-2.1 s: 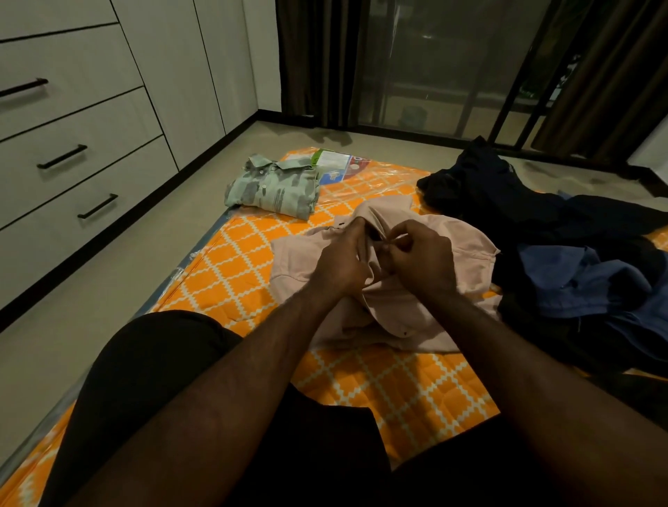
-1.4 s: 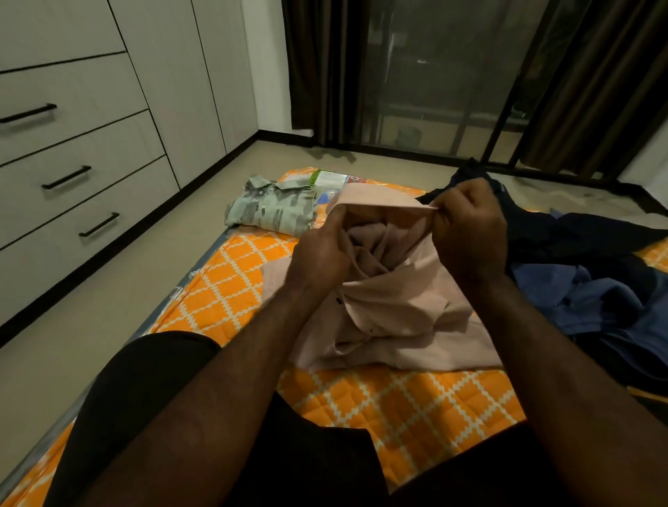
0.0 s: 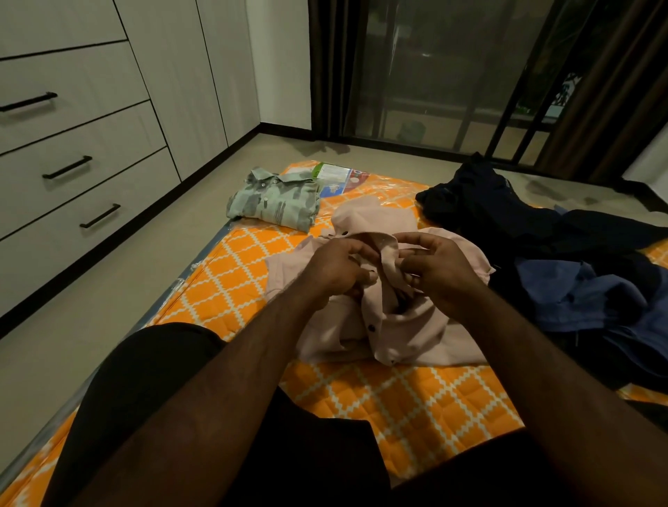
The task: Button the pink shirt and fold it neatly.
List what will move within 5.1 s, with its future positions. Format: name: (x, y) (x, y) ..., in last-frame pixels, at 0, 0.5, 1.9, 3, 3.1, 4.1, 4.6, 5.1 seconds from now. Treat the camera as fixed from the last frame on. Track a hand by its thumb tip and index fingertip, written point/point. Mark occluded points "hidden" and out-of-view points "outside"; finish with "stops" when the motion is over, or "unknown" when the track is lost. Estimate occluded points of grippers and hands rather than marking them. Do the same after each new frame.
left hand: (371, 279)/(375, 260) (372, 277)/(369, 229) (374, 272)/(377, 261) (377, 259)/(378, 258) (376, 261)/(377, 262) (380, 265)/(382, 255) (349, 255)/(350, 257) (378, 282)/(371, 267)
right hand: (400, 264)/(392, 241) (403, 261)/(388, 251) (390, 263)/(383, 261) (391, 258)/(388, 256) (387, 258)/(388, 261) (389, 262)/(385, 258) (393, 262)/(393, 265) (398, 275)/(405, 287)

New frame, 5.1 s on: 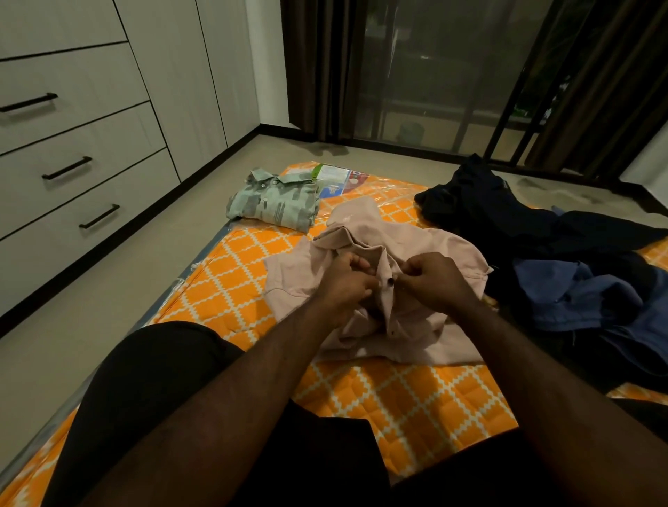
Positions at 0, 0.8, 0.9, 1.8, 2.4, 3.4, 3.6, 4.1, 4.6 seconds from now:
left hand: (377, 282)/(370, 267) (382, 267)/(374, 264) (381, 267)/(374, 259) (386, 267)/(381, 255) (383, 267)/(376, 255) (380, 261)/(375, 264) (374, 259)/(372, 265) (377, 270)/(386, 260) (387, 275)/(400, 269)
right hand: (397, 276)/(404, 288) (395, 254)/(402, 262) (398, 251)/(404, 258) (394, 258)/(392, 259) (397, 269)/(391, 262) (389, 261)/(388, 257) (386, 261)/(387, 261) (396, 259)/(387, 258) (403, 277)/(385, 276)

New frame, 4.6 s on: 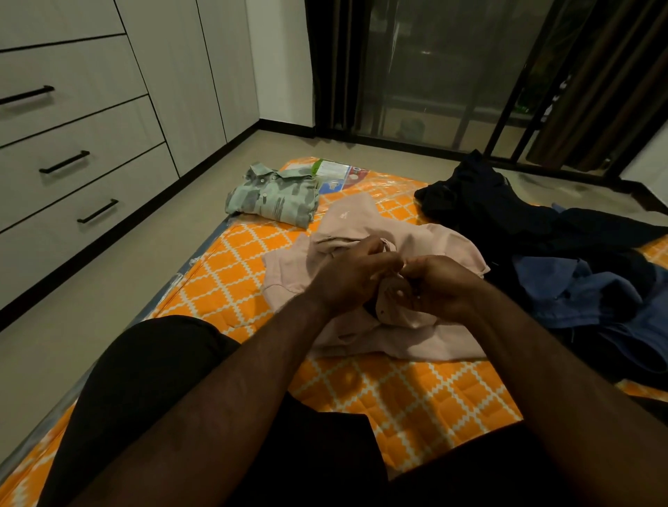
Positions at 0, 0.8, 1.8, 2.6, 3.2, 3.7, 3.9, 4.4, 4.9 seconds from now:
left hand: (386, 271)/(399, 265) (386, 277)/(386, 281) (385, 280)/(394, 275) (400, 271)/(387, 250) (386, 265)/(381, 260) (376, 274)/(384, 261) (378, 274)/(379, 223) (385, 274)/(380, 248) (384, 265)/(389, 253)
right hand: (402, 273)/(384, 271) (414, 266)/(409, 246) (398, 271)/(394, 272) (390, 280)/(387, 279) (396, 272)/(394, 261) (395, 251)/(392, 241) (411, 223)/(405, 216) (387, 250)/(400, 240) (393, 260)/(396, 250)

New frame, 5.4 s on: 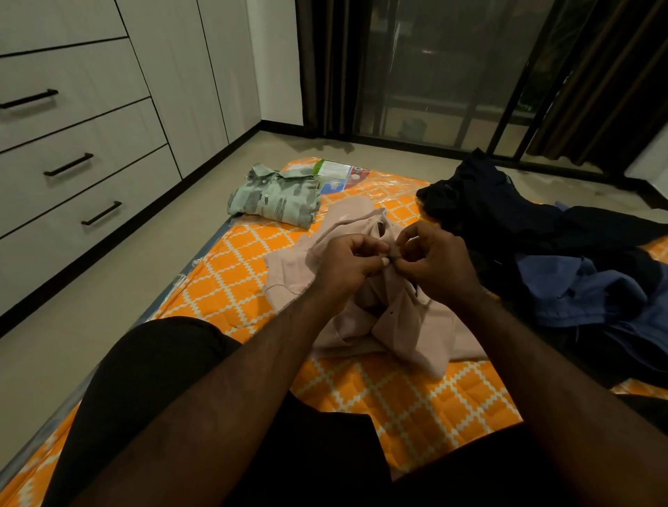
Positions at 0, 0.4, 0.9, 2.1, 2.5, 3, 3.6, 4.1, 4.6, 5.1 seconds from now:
left hand: (382, 263)/(383, 249) (383, 266)/(384, 246) (379, 261)/(388, 245) (383, 250)/(384, 248) (378, 245)/(375, 236) (390, 258)/(381, 250) (395, 275)/(409, 280) (382, 271)/(394, 269) (373, 247)/(375, 244) (391, 253)/(391, 229)
right hand: (393, 262)/(398, 244) (396, 265)/(398, 243) (393, 266)/(397, 249) (399, 253)/(405, 244) (391, 247)/(387, 236) (402, 244)/(406, 242) (404, 250)/(395, 224) (397, 277)/(402, 270) (408, 243)/(404, 237) (400, 257)/(403, 225)

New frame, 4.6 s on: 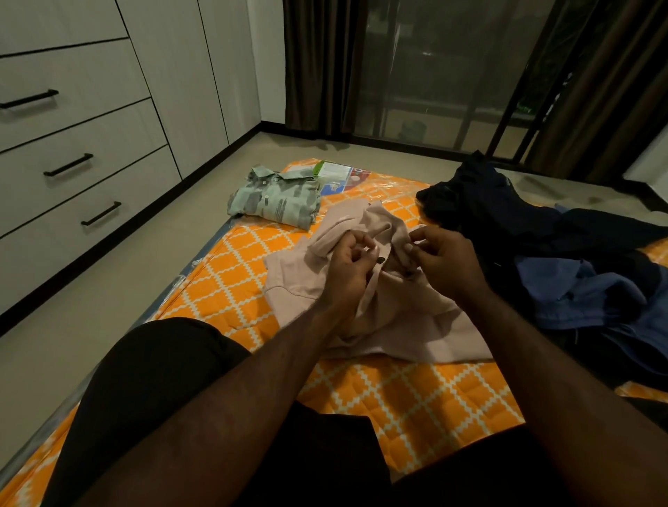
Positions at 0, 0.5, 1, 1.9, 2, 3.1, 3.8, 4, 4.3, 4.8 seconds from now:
left hand: (373, 249)/(375, 246) (391, 255)/(391, 231) (381, 251)/(384, 244) (388, 251)/(391, 232) (387, 251)/(389, 228) (382, 247)/(382, 213) (387, 257)/(388, 223) (391, 258)/(388, 224) (386, 253)/(382, 229) (387, 257)/(393, 245)
right hand: (408, 245)/(404, 239) (400, 259)/(403, 227) (405, 250)/(403, 244) (395, 251)/(400, 222) (399, 257)/(403, 231) (410, 254)/(400, 248) (390, 244)/(392, 229) (400, 240)/(401, 231) (407, 239)/(409, 242) (402, 244)/(402, 238)

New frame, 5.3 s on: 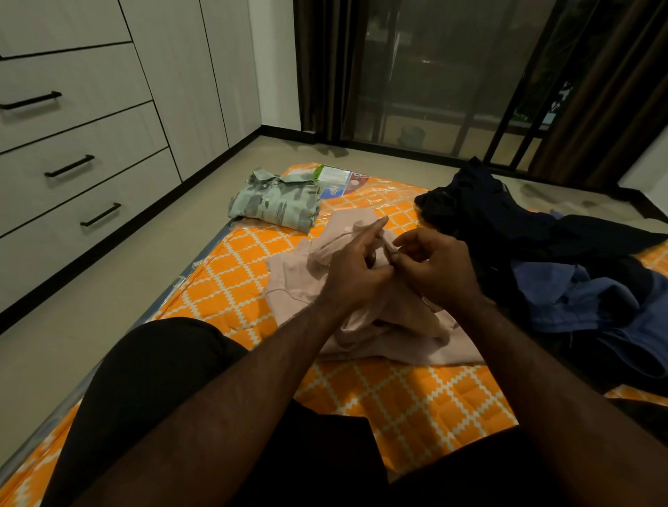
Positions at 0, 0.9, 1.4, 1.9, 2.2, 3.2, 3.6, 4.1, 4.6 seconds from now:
left hand: (388, 262)/(382, 214) (385, 268)/(379, 236) (384, 269)/(387, 244) (393, 273)/(395, 247) (396, 273)/(398, 250) (394, 275)/(386, 239) (394, 273)/(393, 233) (388, 273)/(385, 266) (388, 264)/(384, 266)
right hand: (392, 252)/(396, 240) (404, 248)/(391, 246) (406, 249)/(407, 243) (405, 259)/(408, 244) (407, 266)/(419, 247) (397, 270)/(402, 253) (403, 273)/(408, 253) (396, 273)/(405, 262) (397, 268)/(401, 262)

